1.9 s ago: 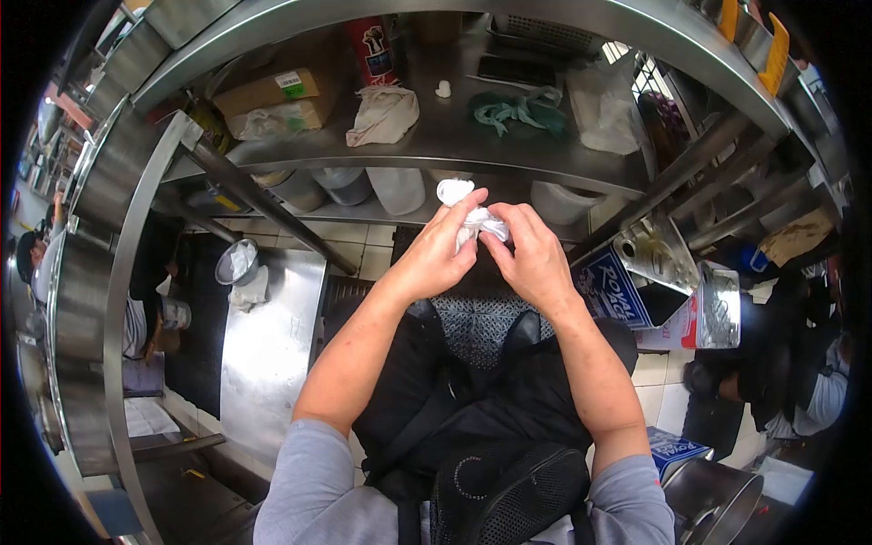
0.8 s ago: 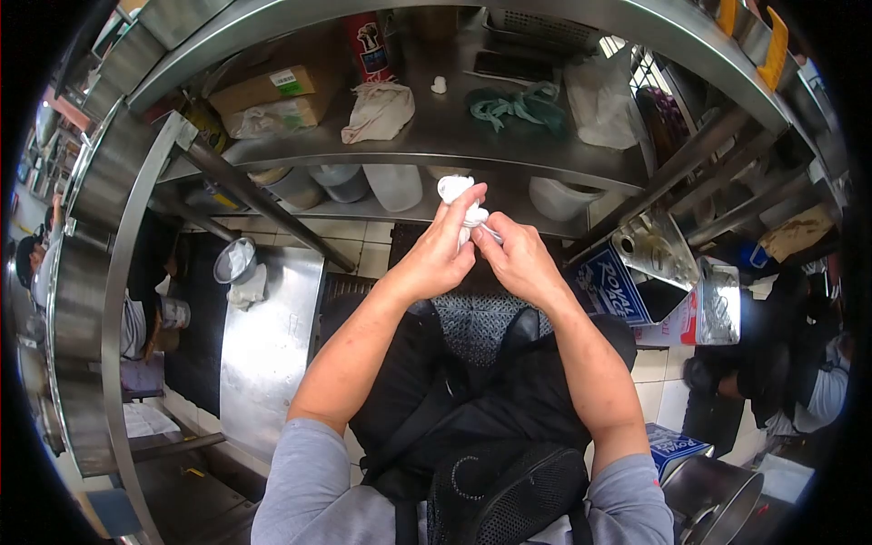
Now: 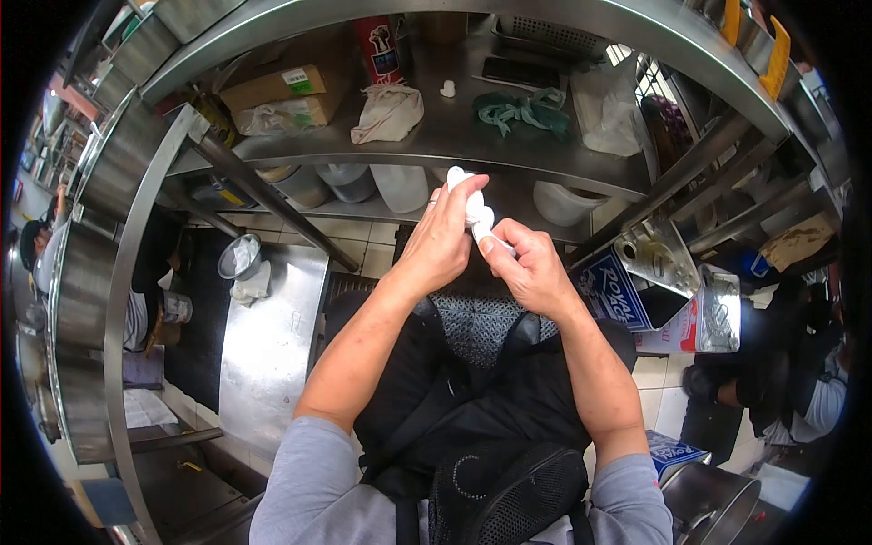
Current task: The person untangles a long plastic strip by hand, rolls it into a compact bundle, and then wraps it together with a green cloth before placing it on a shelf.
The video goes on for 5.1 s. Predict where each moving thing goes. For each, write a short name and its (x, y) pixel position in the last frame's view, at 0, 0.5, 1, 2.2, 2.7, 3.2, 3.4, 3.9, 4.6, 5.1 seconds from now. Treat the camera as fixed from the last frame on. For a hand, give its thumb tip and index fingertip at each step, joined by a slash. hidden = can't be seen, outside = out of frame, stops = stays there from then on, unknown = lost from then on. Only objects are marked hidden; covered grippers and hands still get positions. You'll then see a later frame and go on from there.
white plastic strip: (474, 207) (468, 207) (454, 209) (474, 205) (478, 208) (443, 208) (434, 174) (524, 124) (529, 132) (508, 95)
left hand: (457, 227)/(480, 172) (484, 217)/(482, 182) (471, 208)/(471, 192) (479, 240)/(499, 207) (481, 238)/(483, 216) (450, 211)/(449, 194) (442, 175)/(444, 148) (500, 113)/(561, 109) (528, 164)/(521, 77) (515, 116)/(502, 85)
right hand: (485, 237)/(494, 252) (479, 244)/(481, 239) (472, 263)/(478, 257) (492, 234)/(498, 229) (488, 241)/(487, 232) (493, 229)/(497, 219) (511, 225)/(515, 215) (501, 256)/(505, 247) (489, 242)/(492, 236) (495, 251)/(499, 246)

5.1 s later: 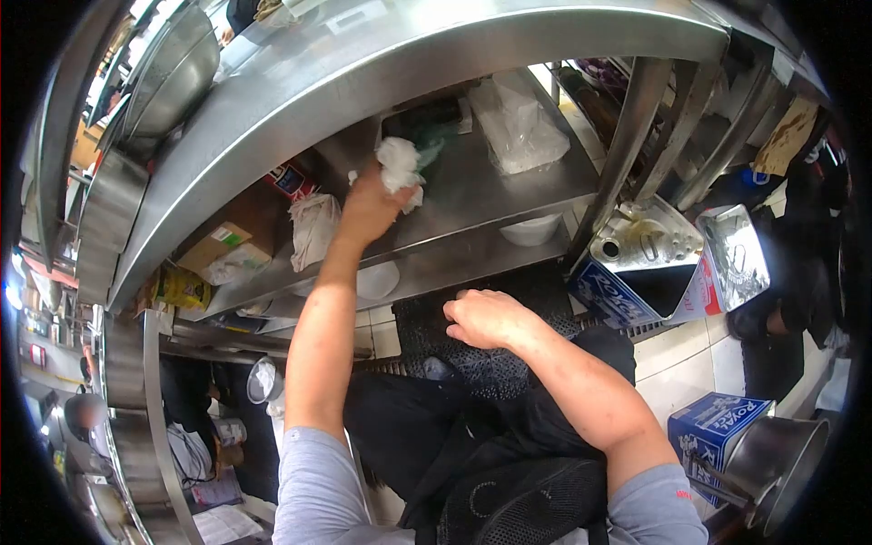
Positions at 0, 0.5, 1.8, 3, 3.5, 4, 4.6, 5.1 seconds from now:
white plastic strip: (399, 166) (376, 219) (423, 287) (434, 283) (373, 259) (406, 254) (447, 287) (429, 309)
green cloth: (431, 144) (430, 181) (474, 217) (465, 279) (421, 232) (465, 230) (500, 218) (467, 252)
left hand: (415, 186)/(391, 157) (402, 225)/(403, 209) (448, 301)/(451, 282) (463, 301)/(455, 268) (406, 269)/(396, 243) (443, 283)/(437, 254) (436, 317)/(410, 225) (458, 322)/(463, 283)
right hand: (452, 329)/(458, 320) (449, 227)/(465, 185) (429, 252)/(435, 234) (432, 243)/(439, 244) (469, 209)/(482, 183) (405, 273)/(415, 237) (436, 259)/(433, 240) (426, 285)/(418, 265)

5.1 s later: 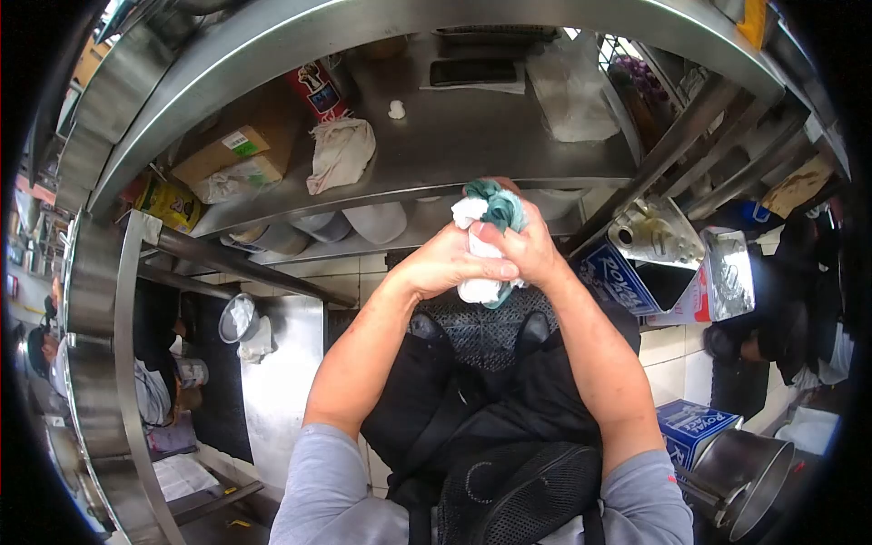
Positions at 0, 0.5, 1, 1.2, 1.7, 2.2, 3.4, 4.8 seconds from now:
white plastic strip: (478, 248) (458, 199) (518, 230) (522, 253) (502, 248) (451, 206) (378, 90) (393, 68)
green cloth: (499, 207) (477, 172) (506, 198) (502, 220) (499, 218) (429, 164) hidden hidden
left hand: (515, 264)/(516, 228) (471, 199)/(447, 167) (531, 250)/(471, 162) (506, 256)/(507, 200) (517, 273)/(492, 183) (466, 206)/(458, 173) (394, 63)/(372, 52) (371, 323)/(374, 321)
right hand: (479, 222)/(473, 201) (495, 210)/(522, 134) (522, 169)/(525, 158) (515, 187)/(515, 170) (481, 208)/(480, 177) (530, 168)/(519, 129) (461, 291)/(458, 264) (512, 267)/(512, 236)

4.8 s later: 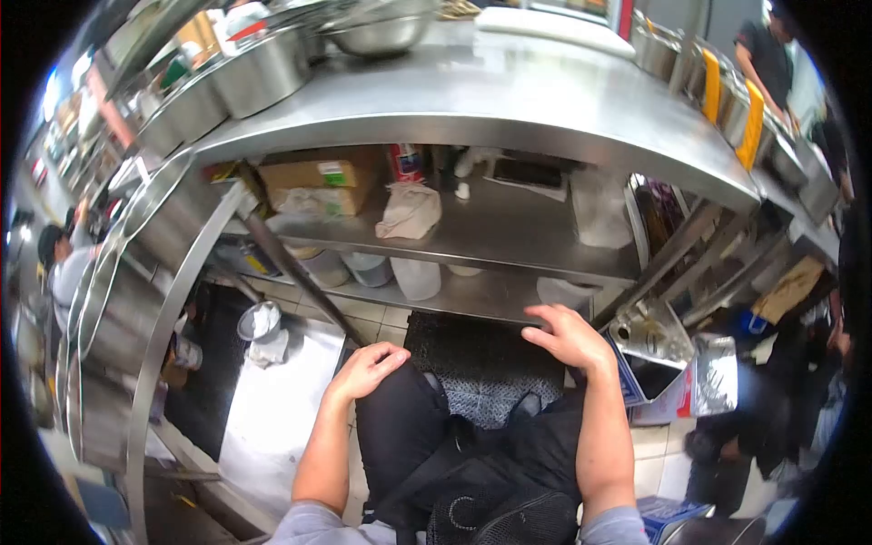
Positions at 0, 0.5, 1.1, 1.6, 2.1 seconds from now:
left hand: (404, 351)/(403, 353) (412, 330)/(422, 346) (405, 345)/(409, 354) (582, 522)/outside outside
right hand: (530, 331)/(533, 309) (581, 370)/(571, 374) (596, 367)/(585, 371) (605, 367)/(594, 370) (588, 376)/(593, 377)

